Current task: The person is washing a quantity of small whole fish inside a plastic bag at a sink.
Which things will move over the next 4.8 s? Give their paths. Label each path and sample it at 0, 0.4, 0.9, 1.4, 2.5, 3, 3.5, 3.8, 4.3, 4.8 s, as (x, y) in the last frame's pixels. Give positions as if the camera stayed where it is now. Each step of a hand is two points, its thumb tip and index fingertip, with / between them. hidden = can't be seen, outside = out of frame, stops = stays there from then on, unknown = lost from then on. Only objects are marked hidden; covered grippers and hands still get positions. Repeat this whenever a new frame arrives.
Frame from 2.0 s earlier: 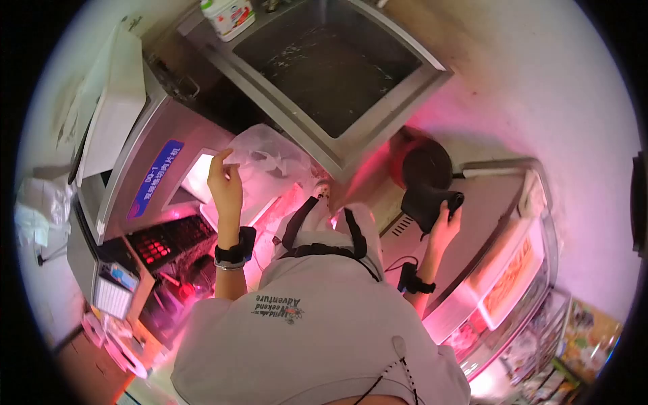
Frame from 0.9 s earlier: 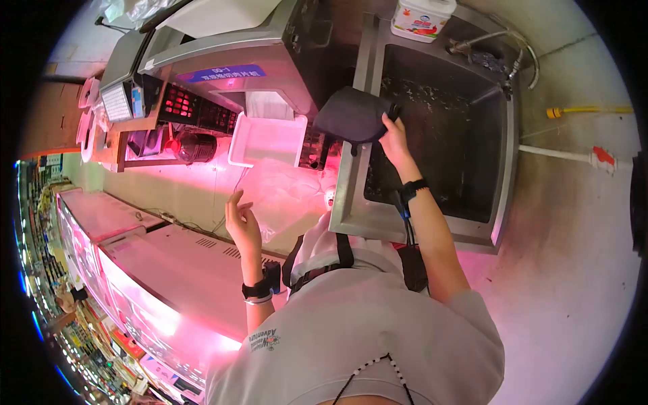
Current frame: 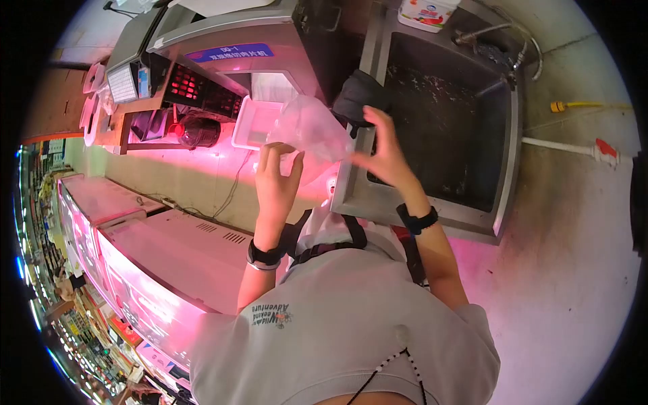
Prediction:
clear plastic bag: (309, 130) (348, 148) (353, 148) (363, 151) (362, 148) (362, 149) (362, 148) (375, 158) (376, 197) (421, 142)
left hand: (291, 154)/(291, 146) (312, 167)/(320, 158) (323, 165)/(323, 156) (326, 174)/(356, 161) (342, 180)/(368, 161) (342, 182)/(368, 163) (343, 182)/(369, 161) (333, 180)/(363, 171) (360, 166)/(366, 142) (382, 175)/(392, 157)
right hand: (351, 152)/(366, 109) (367, 162)/(374, 153) (389, 154)/(388, 156) (413, 143)/(410, 139) (421, 142)/(415, 136) (419, 143)/(413, 138) (422, 143)/(414, 138) (427, 143)/(413, 138) (372, 189)/(361, 176) (424, 133)/(417, 124)

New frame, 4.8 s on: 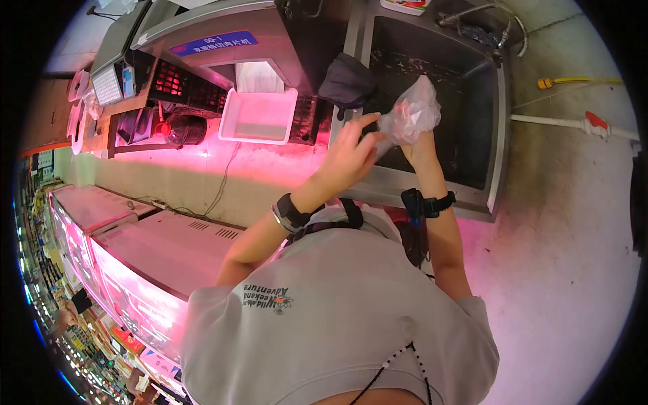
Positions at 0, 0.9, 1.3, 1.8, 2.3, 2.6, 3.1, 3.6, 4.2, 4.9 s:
clear plastic bag: (410, 114) (445, 147) (475, 170) (487, 234) (511, 181) (493, 151) (506, 211) (506, 182) (502, 186) (484, 159)
left hand: (372, 150)/(382, 130) (389, 177)/(415, 165) (420, 166)/(441, 141) (449, 200)/(461, 203) (503, 204)/(502, 173) (487, 167)/(486, 157) (499, 220)/(504, 216) (488, 170)/(489, 164) (471, 204)/(476, 203) (482, 142)/(468, 132)
right hand: (412, 107)/(404, 98) (443, 120)/(461, 107) (488, 147)/(491, 134) (519, 216)/(524, 218) (500, 172)/(507, 173) (485, 153)/(490, 152) (500, 199)/(505, 200) (506, 162)/(511, 160) (512, 159)/(514, 158) (489, 127)/(495, 123)

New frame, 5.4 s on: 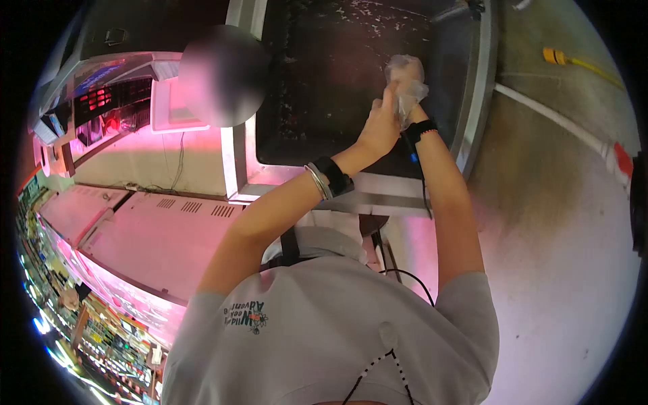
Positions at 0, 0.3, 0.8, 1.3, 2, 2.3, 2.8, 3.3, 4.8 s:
clear plastic bag: (406, 86) (378, 62) (361, 60) (359, 64) (358, 70) (360, 73) (359, 81) stops
left hand: (397, 114)/(393, 90) (377, 84)/(380, 72) (359, 73)/(357, 66) (357, 78)/(361, 66) (357, 85)/(361, 73) (358, 88)/(362, 76) (357, 90)/(361, 80) stops
right hand: (396, 58)/(397, 65) (366, 48)/(368, 48) (347, 62)/(350, 55) (348, 61)/(351, 58) (347, 67)/(348, 64) (352, 67)/(353, 66) (347, 84)/(350, 82) stops

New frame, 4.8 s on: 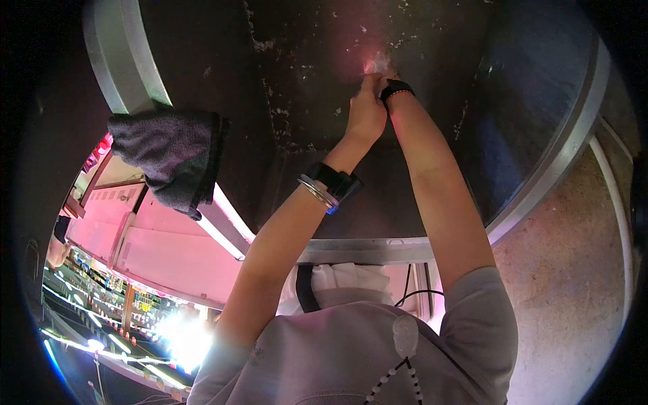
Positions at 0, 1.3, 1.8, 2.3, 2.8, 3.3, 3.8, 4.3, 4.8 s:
clear plastic bag: (378, 65) (380, 67) (380, 68) (381, 67) (385, 65) (384, 62) (384, 64) (380, 66) (401, 103)
left hand: (373, 97)/(380, 72) (377, 98)/(380, 74) (376, 98)/(380, 74) (381, 97)/(383, 72) (381, 97)/(387, 70) (382, 95)/(389, 66) (382, 100)/(389, 71) (383, 108)/(392, 78) (408, 156)/(422, 126)
right hand: (363, 60)/(370, 46) (362, 60)/(367, 48) (361, 60)/(367, 48) (362, 60)/(367, 49) (362, 54)/(366, 45) (361, 53)/(364, 44) (359, 54)/(362, 46) (355, 55)/(358, 45) (368, 67)/(365, 63)

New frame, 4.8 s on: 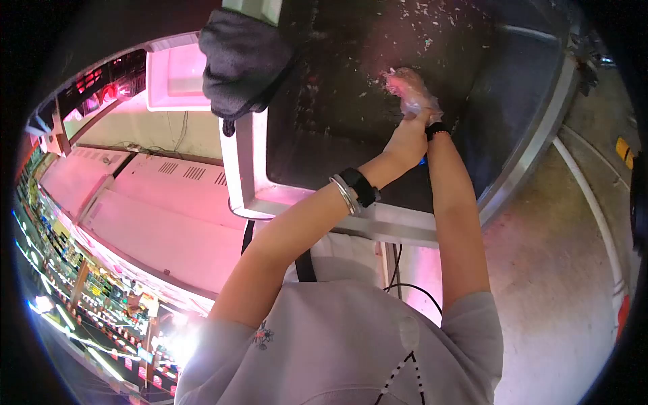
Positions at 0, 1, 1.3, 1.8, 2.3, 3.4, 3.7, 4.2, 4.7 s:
clear plastic bag: (415, 96) (436, 161) (433, 177) (422, 184) (417, 183) (420, 187) (414, 175) (412, 172) (390, 175)
drain strainer clogged with scraps: (393, 79) (418, 118) (416, 125) (403, 122) (397, 123) (396, 124) (396, 116) (403, 109) (376, 110)
left hand: (417, 129)/(430, 108) (432, 221)/(461, 209) (419, 243)/(453, 235) (408, 247)/(441, 240) (406, 244)/(438, 236) (410, 245)/(440, 240) (404, 240)/(433, 232) (406, 247)/(428, 236) (395, 244)/(413, 236)
right hand: (395, 70)/(391, 68) (442, 112)/(427, 109) (454, 118)/(428, 112) (443, 122)/(414, 117) (405, 136)/(407, 130) (401, 139)/(405, 129) (394, 126)/(405, 118) (421, 115)/(407, 102) (402, 113)/(379, 104)

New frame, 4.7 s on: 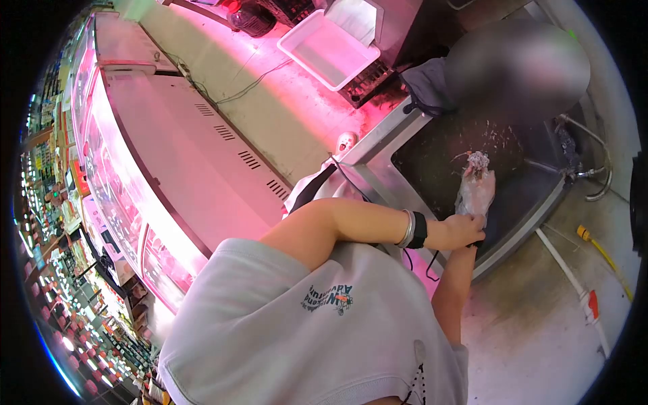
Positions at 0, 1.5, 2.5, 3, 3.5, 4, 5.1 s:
clear plastic bag: (475, 194) (454, 193) (428, 167) (428, 175) (428, 176) (459, 217) (468, 252)
drain strainer clogged with scraps: (478, 161) (457, 164) (415, 146) (413, 166) (413, 154) (468, 187) (486, 225)
left hand: (463, 238)/(479, 232) (444, 234)/(456, 231) (446, 209)/(447, 204) (446, 209)/(448, 204) (449, 219)/(451, 216) (441, 262)/(452, 260) (438, 273)/(454, 282)
right hand: (490, 168)/(481, 159) (470, 169)/(466, 165) (412, 131)/(406, 130) (391, 131)/(385, 129) (399, 131)/(394, 126) (474, 192)/(474, 182) (479, 227)/(486, 229)

